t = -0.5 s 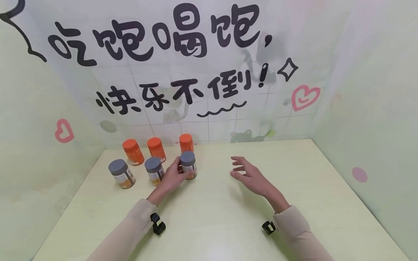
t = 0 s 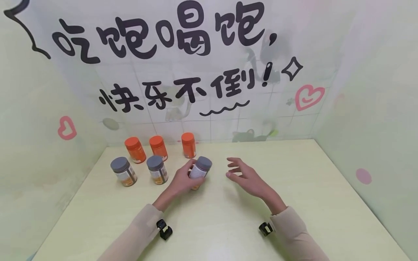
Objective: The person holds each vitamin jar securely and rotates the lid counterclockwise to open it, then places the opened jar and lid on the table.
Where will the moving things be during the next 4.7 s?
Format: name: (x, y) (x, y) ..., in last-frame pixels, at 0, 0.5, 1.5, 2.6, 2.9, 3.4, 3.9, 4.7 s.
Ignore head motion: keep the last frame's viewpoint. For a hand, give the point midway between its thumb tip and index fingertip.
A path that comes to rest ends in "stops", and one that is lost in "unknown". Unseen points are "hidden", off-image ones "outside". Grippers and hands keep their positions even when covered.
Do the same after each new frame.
gray vitamin jar with white and orange label: (199, 175) (210, 179) (218, 186) stops
gray lid with red interior: (204, 163) (219, 169) (227, 174) (226, 177) stops
left hand: (198, 171) (211, 179) (213, 184) (215, 184) stops
right hand: (220, 166) (215, 166) (220, 177) (222, 175) (220, 178) (220, 175) (217, 173) (220, 178)

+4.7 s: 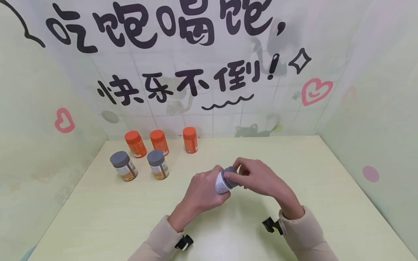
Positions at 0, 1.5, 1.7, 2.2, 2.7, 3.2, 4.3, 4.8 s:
gray lid with red interior: (231, 176) (233, 178) (234, 179) (232, 178) (231, 176) (232, 177) (237, 173) (248, 166)
right hand: (223, 175) (223, 174) (224, 174) (223, 174) (222, 172) (223, 172) (228, 174) (239, 168)

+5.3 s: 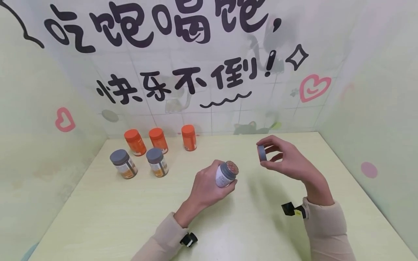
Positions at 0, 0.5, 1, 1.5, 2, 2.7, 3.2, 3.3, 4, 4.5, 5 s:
gray vitamin jar with white and orange label: (225, 175) (234, 163) (259, 158) (271, 157) stops
gray lid with red interior: (262, 153) (286, 146) (305, 142) (316, 138) (311, 142) (294, 157) (289, 163) stops
left hand: (225, 175) (233, 162) (257, 152) (267, 152) (258, 156) (218, 153) (184, 154) (179, 153) (146, 144) (153, 150) (155, 157)
right hand: (254, 155) (275, 146) (293, 141) (304, 139) (300, 140) (285, 155) (281, 162) (281, 162) (280, 162) (280, 161) (284, 159)

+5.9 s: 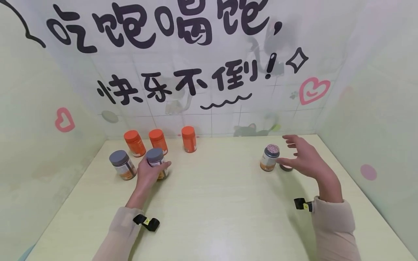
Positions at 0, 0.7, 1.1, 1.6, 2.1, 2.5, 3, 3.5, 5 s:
gray vitamin jar with white and orange label: (159, 167) (177, 164) (203, 169) (220, 176) (224, 183) stops
gray lid with red interior: (155, 154) (181, 152) (207, 158) (227, 167) (234, 172) (233, 173) (231, 173) stops
left hand: (157, 156) (183, 156) (206, 165) (220, 175) (218, 178) (217, 178) (218, 181) stops
right hand: (274, 149) (248, 149) (238, 153) (221, 166) (224, 174) (225, 174) (224, 175) (225, 175) (222, 174)

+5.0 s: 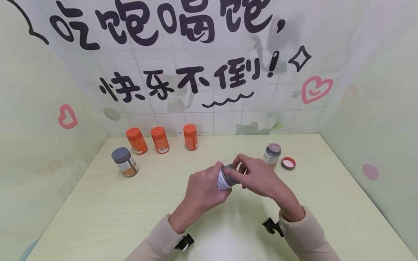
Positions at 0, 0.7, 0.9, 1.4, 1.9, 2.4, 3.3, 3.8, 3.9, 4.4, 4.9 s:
gray vitamin jar with white and orange label: (223, 181) (223, 180) (222, 180) (223, 181) (223, 180) (223, 180) (224, 181) (222, 179) (221, 179) (219, 171) (227, 159)
gray lid with red interior: (231, 174) (230, 173) (231, 173) (231, 174) (232, 174) (232, 173) (232, 175) (230, 171) (230, 171) (244, 158) (257, 151)
left hand: (218, 180) (218, 179) (218, 179) (218, 180) (219, 180) (218, 179) (219, 179) (217, 177) (217, 177) (219, 172) (224, 152)
right hand: (223, 172) (222, 170) (222, 169) (224, 170) (224, 169) (224, 168) (223, 170) (221, 171) (221, 171) (236, 160) (250, 151)

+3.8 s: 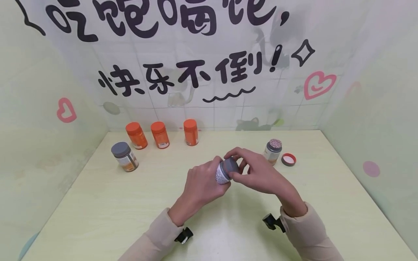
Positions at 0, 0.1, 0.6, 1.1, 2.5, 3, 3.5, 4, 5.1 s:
gray vitamin jar with white and orange label: (222, 175) (222, 175) (220, 167) (227, 156) stops
gray lid with red interior: (231, 167) (230, 168) (245, 155) (259, 147) (254, 146) (249, 154) (248, 158) (248, 163) (248, 163)
left hand: (218, 173) (218, 173) (219, 168) (224, 148) (223, 148) (202, 149) (147, 139) (113, 143) (121, 154)
right hand: (222, 168) (222, 168) (237, 157) (251, 147) (247, 144) (244, 153) (242, 158) (243, 165) (240, 162)

